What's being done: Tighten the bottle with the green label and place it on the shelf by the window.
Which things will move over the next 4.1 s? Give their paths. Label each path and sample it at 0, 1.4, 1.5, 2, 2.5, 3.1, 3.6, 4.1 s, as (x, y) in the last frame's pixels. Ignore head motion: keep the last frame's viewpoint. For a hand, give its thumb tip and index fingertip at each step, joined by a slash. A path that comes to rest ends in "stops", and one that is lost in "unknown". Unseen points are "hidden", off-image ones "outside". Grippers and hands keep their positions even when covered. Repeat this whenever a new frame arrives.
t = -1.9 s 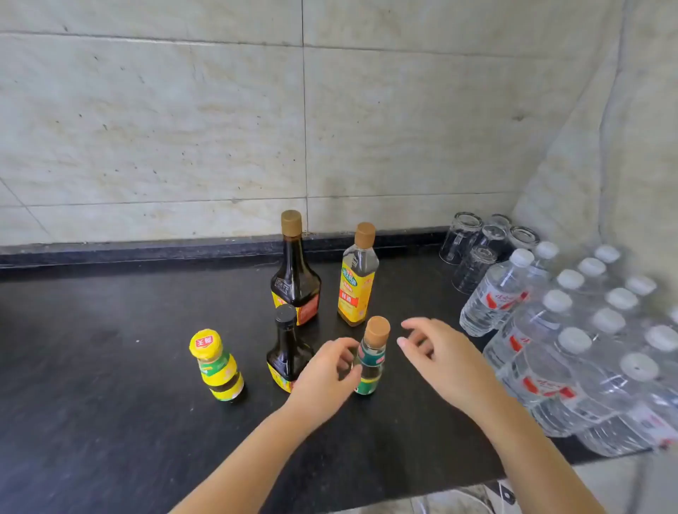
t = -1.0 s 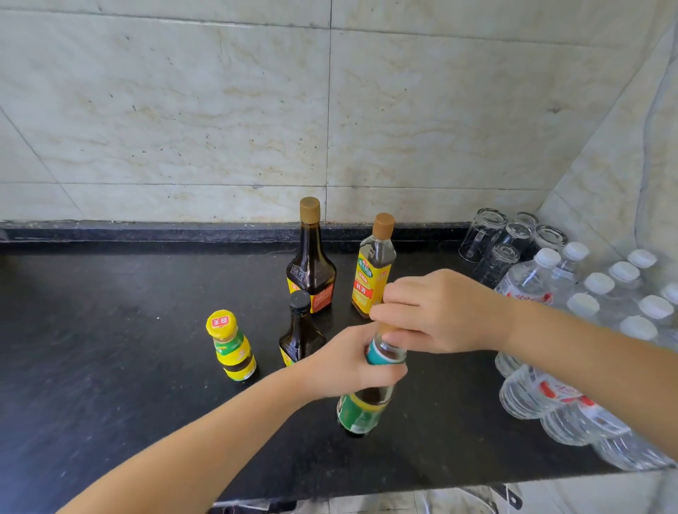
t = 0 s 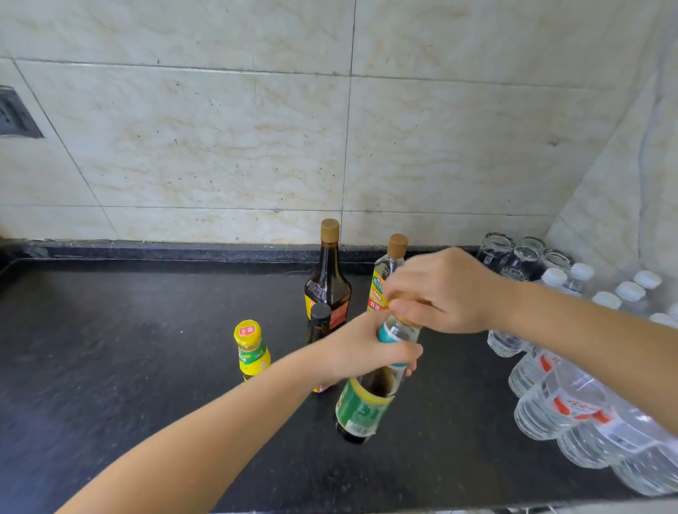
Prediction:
clear bottle with green label: (378, 374) (384, 322) (360, 325) (127, 465) outside outside outside outside
left hand: (416, 351)/(412, 360) (386, 298)/(385, 285) (345, 325)/(342, 305) outside outside outside outside outside
right hand: (383, 293)/(394, 301) (370, 362)/(378, 321) (351, 369)/(357, 324) outside/(112, 494) outside outside outside outside

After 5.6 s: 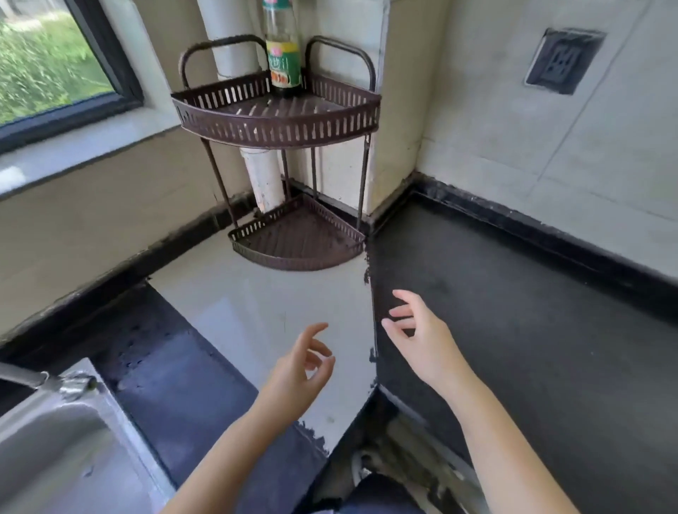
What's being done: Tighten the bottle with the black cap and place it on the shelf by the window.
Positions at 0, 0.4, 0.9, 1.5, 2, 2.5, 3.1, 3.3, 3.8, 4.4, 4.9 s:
left hand: (334, 354)/(333, 324) (485, 457)/(499, 414) outside outside outside outside unknown
right hand: (384, 316)/(390, 287) (575, 463)/(594, 427) outside outside outside outside unknown

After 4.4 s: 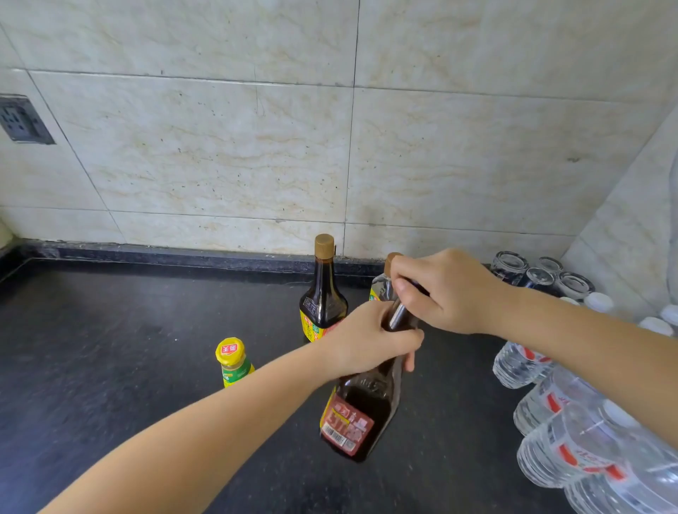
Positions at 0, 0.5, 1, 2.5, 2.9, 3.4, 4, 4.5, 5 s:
brown bottle with black cap: (373, 383) (367, 376) (379, 344) outside outside outside outside outside outside
left hand: (417, 338)/(410, 350) (396, 330)/(393, 339) (405, 284)/(395, 296) outside outside outside outside outside outside
right hand: (394, 279)/(402, 292) (379, 283)/(390, 301) (360, 366)/(395, 317) outside outside outside outside outside outside

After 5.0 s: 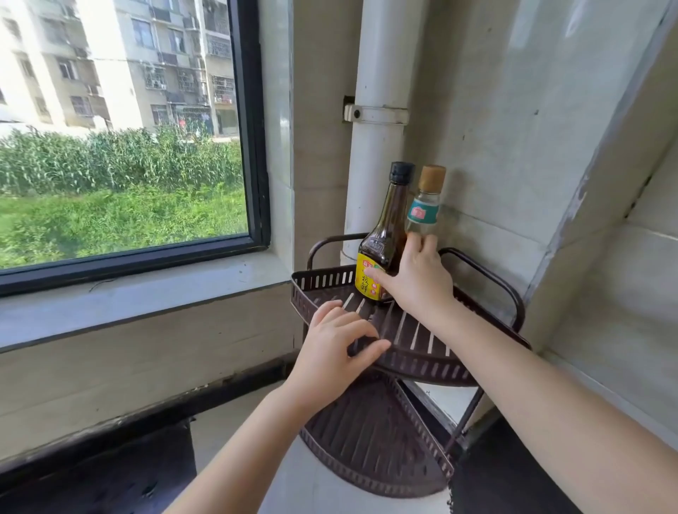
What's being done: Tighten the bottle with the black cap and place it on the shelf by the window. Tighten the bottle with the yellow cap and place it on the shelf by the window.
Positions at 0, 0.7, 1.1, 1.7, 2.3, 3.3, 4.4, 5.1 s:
left hand: (388, 337)/(374, 340) outside outside unknown
right hand: (367, 269)/(410, 236) outside outside unknown

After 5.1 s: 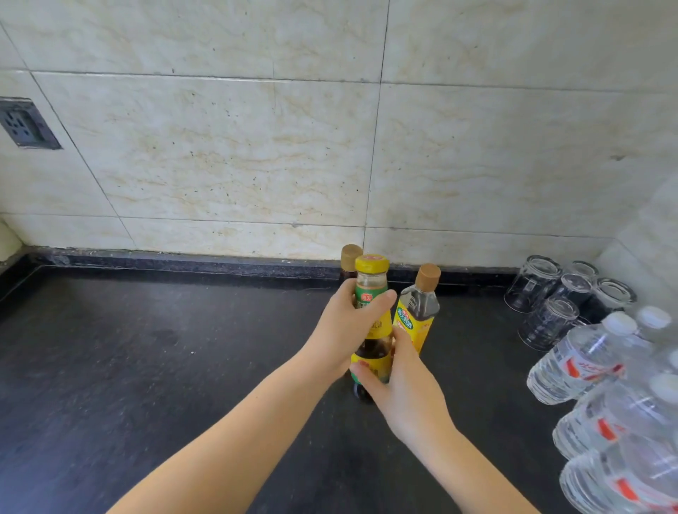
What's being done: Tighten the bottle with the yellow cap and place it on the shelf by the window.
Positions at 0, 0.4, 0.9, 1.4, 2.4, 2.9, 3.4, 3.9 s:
small sauce bottle with yellow cap: (372, 331) (421, 335) (378, 367) outside outside outside outside outside
left hand: (392, 291)/(383, 283) (401, 319)/(400, 299) (322, 483)/(315, 444) outside outside outside outside outside
right hand: (350, 359)/(380, 318) (409, 365)/(428, 325) (369, 417)/(376, 375) outside outside outside outside outside

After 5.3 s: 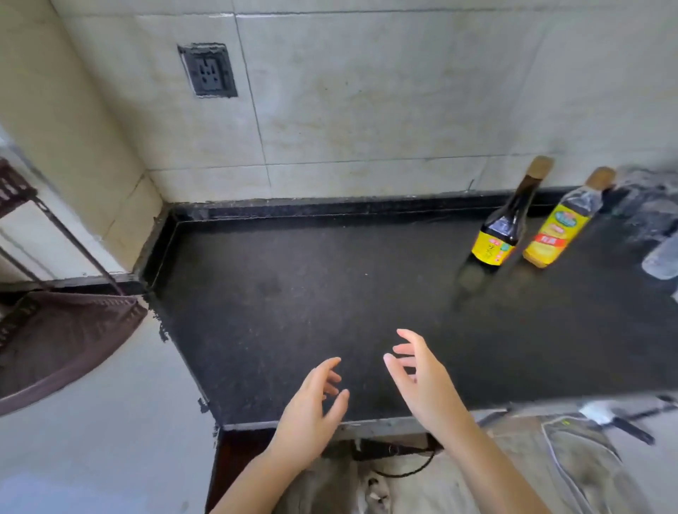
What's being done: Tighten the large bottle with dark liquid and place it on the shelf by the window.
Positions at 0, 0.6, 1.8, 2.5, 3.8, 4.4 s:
large dark bottle with gold cap: (505, 220) (505, 220) (510, 229) (540, 256) (560, 261) (566, 262)
left hand: (347, 389)/(343, 354) (554, 410)/(547, 373) (544, 192)/(532, 185) (595, 200)/(603, 206) (639, 198)/(623, 205) (647, 196)/(630, 203)
right hand: (386, 353)/(394, 325) (625, 405)/(627, 378) (536, 166)/(525, 154) (592, 160)/(593, 171) (627, 152)/(650, 166) (633, 149)/(657, 167)

